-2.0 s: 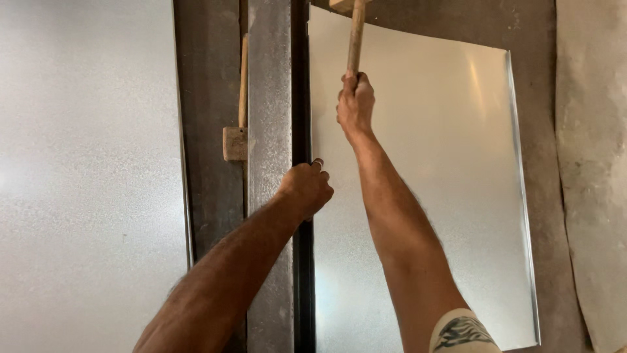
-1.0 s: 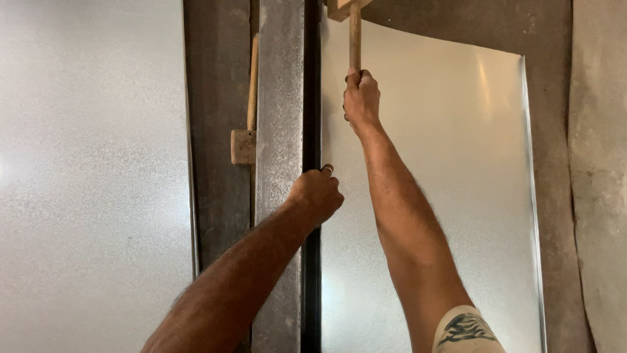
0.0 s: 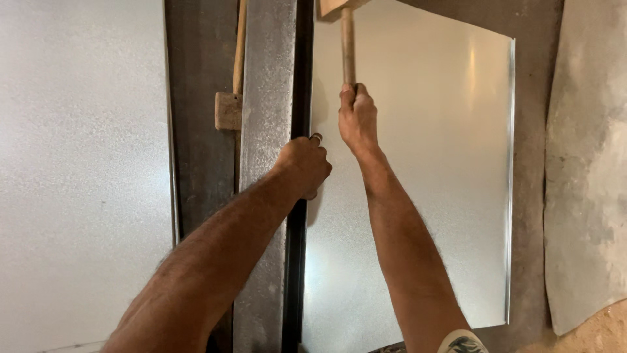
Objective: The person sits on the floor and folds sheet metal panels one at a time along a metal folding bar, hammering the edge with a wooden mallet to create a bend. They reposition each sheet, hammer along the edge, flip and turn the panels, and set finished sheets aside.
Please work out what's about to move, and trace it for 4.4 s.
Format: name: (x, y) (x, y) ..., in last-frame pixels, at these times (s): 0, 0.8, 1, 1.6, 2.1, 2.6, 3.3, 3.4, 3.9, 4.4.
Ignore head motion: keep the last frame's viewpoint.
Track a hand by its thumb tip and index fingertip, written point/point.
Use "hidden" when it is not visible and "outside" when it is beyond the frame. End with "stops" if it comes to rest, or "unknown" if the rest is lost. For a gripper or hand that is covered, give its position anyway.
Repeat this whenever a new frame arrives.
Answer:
wooden mallet: (348, 24) (356, 64) (367, 71) (387, 121) (331, 121) (327, 151) (346, 178) (358, 192) (339, 223) (370, 293)
smaller galvanized metal sheet with folded edges: (411, 169) (410, 169) (410, 170) (418, 190) (423, 206) (420, 205) (416, 211) (414, 216) (414, 230) (406, 254)
left hand: (309, 193)/(309, 173) (306, 187)/(309, 174) (304, 184)/(305, 174) (299, 201)/(306, 187) (293, 243)/(294, 240) (293, 247)/(295, 240) (293, 268)/(297, 258) (290, 298)/(289, 297) (293, 322)/(287, 321) (288, 265)/(296, 257)
right hand: (347, 85)/(344, 101) (348, 132)/(341, 145) (353, 142)/(344, 152) (389, 198)/(382, 210) (336, 189)/(333, 195) (336, 223)/(333, 232) (347, 255)/(342, 260) (347, 269)/(342, 272) (336, 305)/(330, 310) (350, 350)/outside

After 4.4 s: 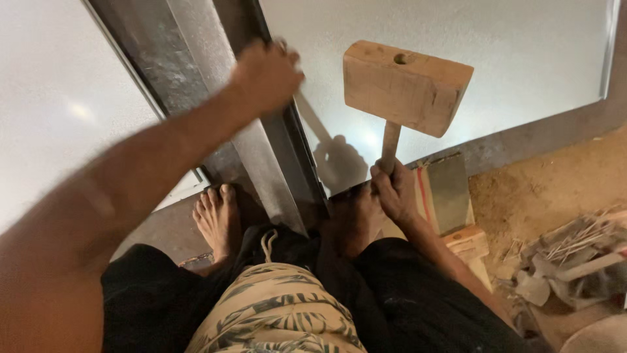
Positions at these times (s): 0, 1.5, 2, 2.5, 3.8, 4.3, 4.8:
wooden mallet: (400, 108) (350, 195) (353, 213) (476, 197) (483, 180) stops
smaller galvanized metal sheet with folded edges: (431, 29) (374, 139) (369, 141) hidden outside outside outside
left hand: (284, 98)/(293, 88) (274, 85)/(262, 69) (276, 83)/(251, 79) unknown
right hand: (377, 165)/(375, 171) (362, 236)/(372, 232) (368, 243)/(373, 243) (447, 232)/(452, 237) (454, 131)/(461, 126) (464, 174)/(460, 165) (433, 181)/(434, 170)

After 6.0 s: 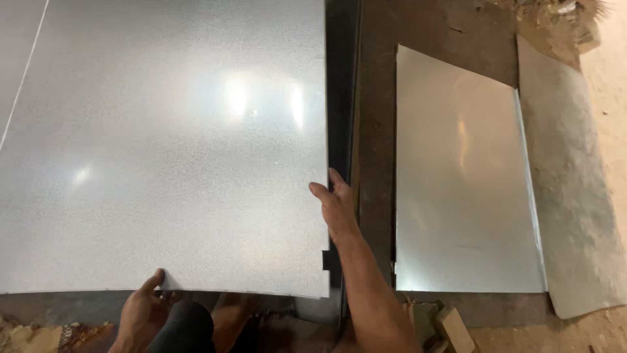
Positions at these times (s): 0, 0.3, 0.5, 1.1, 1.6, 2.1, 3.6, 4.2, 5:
wooden mallet: (451, 331) (451, 331) (451, 331) (451, 331) (452, 339) (408, 332) (413, 305) (443, 323) (438, 308)
large notched galvanized metal sheet: (176, 137) (215, 134) (211, 126) (258, 163) outside (230, 228) (221, 242) (222, 238) (223, 224)
left hand: (160, 273)/(169, 272) (189, 272)/(195, 282) (190, 265)/(196, 273) (173, 244)/(159, 244) outside (313, 267)/(313, 275) (328, 272)/(323, 281) stops
right hand: (312, 184)/(319, 173) (346, 196)/(350, 212) (341, 190)/(345, 205) (398, 284)/(407, 287) (424, 337)/(412, 348) outside outside outside/(404, 343) (389, 347)/(374, 352)

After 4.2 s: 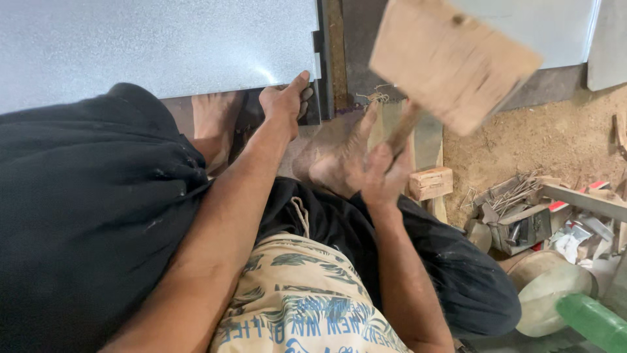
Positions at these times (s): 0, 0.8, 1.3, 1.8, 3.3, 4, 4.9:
wooden mallet: (439, 80) (440, 79) (343, 73) (418, 81) outside outside outside
large notched galvanized metal sheet: (157, 41) (147, 20) outside outside outside outside outside
left hand: (307, 74)/(305, 85) (303, 73)/(301, 86) (303, 70)/(300, 80) (306, 68)/(303, 75) outside outside outside
right hand: (369, 142)/(395, 121) (381, 134)/(368, 145) (352, 130)/(348, 152) (380, 121)/(368, 141) (418, 13)/(418, 16) outside outside

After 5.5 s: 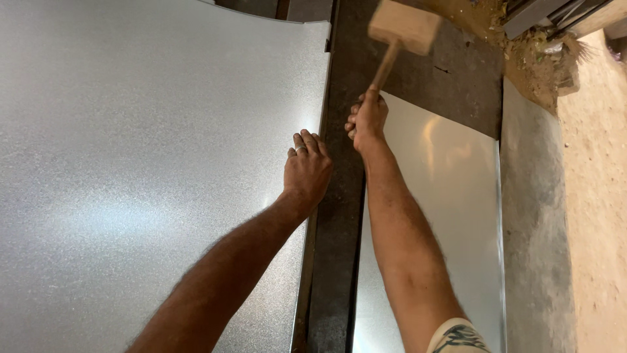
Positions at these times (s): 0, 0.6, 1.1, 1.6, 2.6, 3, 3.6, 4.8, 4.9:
wooden mallet: (398, 41) (404, 26) (370, 70) (451, 93) (337, 136) (389, 152) (384, 237) outside outside
large notched galvanized metal sheet: (157, 181) (158, 180) (163, 192) (164, 188) (136, 195) (122, 196) (139, 207) (190, 258) (188, 260)
left hand: (315, 168)/(313, 134) (315, 166)/(314, 134) (317, 165)/(313, 133) (314, 164)/(313, 132) (292, 266)/(298, 192) (288, 258)/(299, 187) (287, 255)/(298, 183) (281, 256)/(285, 205) (280, 256)/(284, 203)
right hand: (369, 86)/(357, 102) (378, 87)/(374, 98) (368, 143)/(369, 150) (379, 140)/(367, 154) (353, 179)/(352, 183) (365, 213)/(356, 217) (357, 309)/(346, 314) outside outside

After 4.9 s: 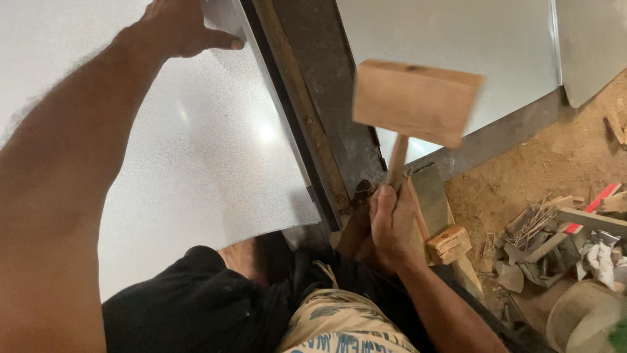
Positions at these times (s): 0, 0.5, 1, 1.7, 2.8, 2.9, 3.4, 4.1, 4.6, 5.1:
wooden mallet: (409, 123) (301, 28) outside outside outside (289, 23) (363, 162) (386, 99) (303, 66) outside
large notched galvanized metal sheet: (157, 98) (77, 61) (46, 51) (39, 44) (61, 68) (73, 77) (109, 127) (101, 113) (84, 102) (74, 87)
left hand: (241, 51)/outside (244, 53)/outside (249, 53)/outside (251, 58)/outside (253, 72)/(240, 3) (266, 113)/(246, 41) (272, 135)/(245, 57) (268, 136)/(244, 58) (269, 139)/(245, 63) (265, 129)/(235, 60)
right hand: (380, 193)/(375, 203) (325, 96)/(332, 108) outside/(319, 0) outside (288, 37)/(286, 48) (306, 73)/(304, 81) (391, 199)/(382, 204) (364, 154)/(357, 173) (330, 111)/(330, 133) (328, 51)/(323, 77)

